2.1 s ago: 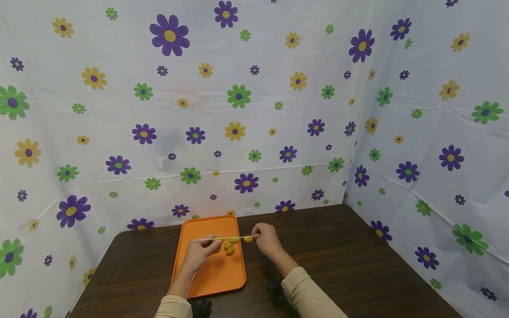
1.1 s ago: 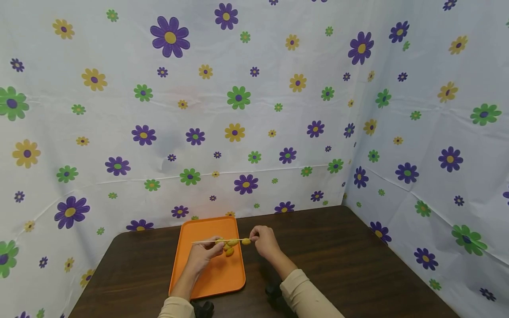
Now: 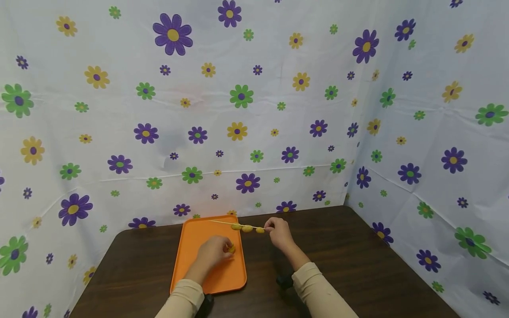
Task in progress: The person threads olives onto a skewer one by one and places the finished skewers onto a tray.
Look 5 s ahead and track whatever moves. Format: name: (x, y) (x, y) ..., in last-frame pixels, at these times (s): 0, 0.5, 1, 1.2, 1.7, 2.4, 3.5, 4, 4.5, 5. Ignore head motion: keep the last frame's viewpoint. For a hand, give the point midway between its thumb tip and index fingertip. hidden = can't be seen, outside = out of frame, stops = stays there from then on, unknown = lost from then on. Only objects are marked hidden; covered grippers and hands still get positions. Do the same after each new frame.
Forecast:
wooden skewer with olives: (244, 227) (243, 227) (247, 229) (248, 230) (243, 236) (242, 239) (237, 240) (237, 242) (236, 244) (234, 245)
green olive: (236, 227) (235, 227) (239, 228) (240, 230) (237, 238) (235, 241) (231, 242) (230, 244) (230, 246) (228, 248)
green olive: (231, 250) (233, 249) (224, 246) (216, 242) (203, 241) (204, 240) (205, 241) (206, 243) (209, 246) (210, 247)
left hand: (231, 255) (230, 254) (225, 250) (216, 247) (202, 243) (203, 243) (204, 243) (205, 245) (208, 247) (209, 248)
right hand: (266, 231) (265, 232) (269, 233) (270, 233) (267, 239) (265, 241) (260, 242) (260, 243) (259, 245) (257, 247)

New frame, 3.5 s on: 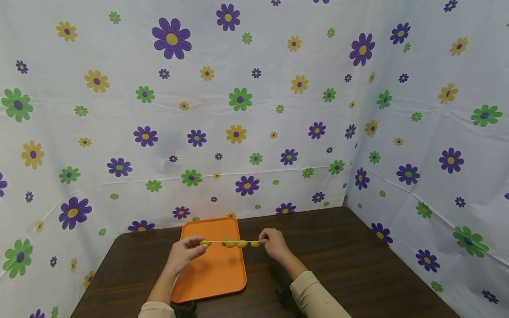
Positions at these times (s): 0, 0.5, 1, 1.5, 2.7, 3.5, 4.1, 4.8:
wooden skewer with olives: (237, 242) (237, 244) (236, 246) (234, 247) (231, 249) (231, 250) (242, 239) (249, 232)
green olive: (231, 244) (230, 246) (230, 248) (227, 250) (225, 252) (225, 252) (237, 240) (244, 232)
green olive: (205, 243) (206, 245) (209, 248) (210, 249) (213, 251) (214, 252) (226, 238) (233, 230)
left hand: (204, 245) (205, 247) (208, 249) (209, 250) (213, 252) (214, 253) (210, 245) (220, 243)
right hand: (260, 244) (260, 245) (259, 247) (257, 249) (255, 250) (255, 251) (266, 243) (273, 236)

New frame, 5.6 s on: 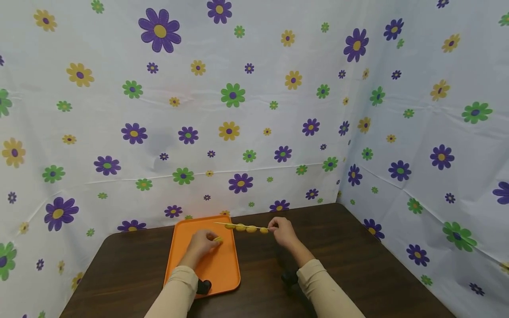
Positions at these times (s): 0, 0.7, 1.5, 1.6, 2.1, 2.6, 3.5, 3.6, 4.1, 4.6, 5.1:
wooden skewer with olives: (246, 227) (241, 223) (238, 228) (238, 229) (237, 231) (236, 233) (234, 235) (233, 235) (232, 235) (232, 233) (237, 226)
green olive: (240, 227) (236, 223) (233, 229) (233, 230) (232, 231) (231, 234) (229, 236) (229, 236) (226, 236) (227, 233) (233, 225)
green olive: (230, 226) (226, 223) (222, 230) (222, 230) (221, 232) (221, 234) (217, 236) (217, 236) (216, 235) (216, 233) (223, 224)
green olive: (217, 240) (204, 233) (205, 229) (205, 229) (204, 231) (204, 232) (206, 234) (206, 234) (204, 233) (205, 232) (213, 222)
left hand: (216, 243) (204, 235) (204, 230) (204, 230) (202, 232) (201, 233) (204, 236) (204, 237) (202, 235) (196, 236) (182, 241)
right hand: (270, 231) (265, 226) (262, 229) (262, 230) (261, 232) (260, 235) (258, 236) (258, 236) (257, 236) (256, 235) (262, 229)

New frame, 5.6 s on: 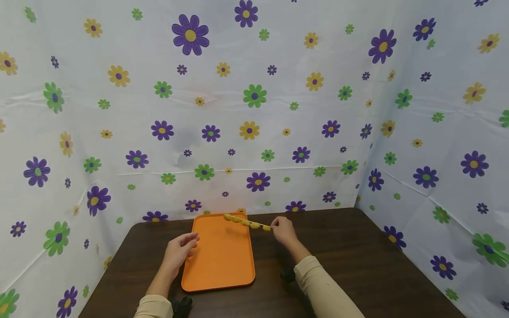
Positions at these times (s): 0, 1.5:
wooden skewer with olives: (249, 223) (220, 239)
green olive: (245, 223) (217, 237)
green olive: (236, 220) (212, 231)
green olive: (228, 217) (208, 225)
right hand: (272, 229) (230, 256)

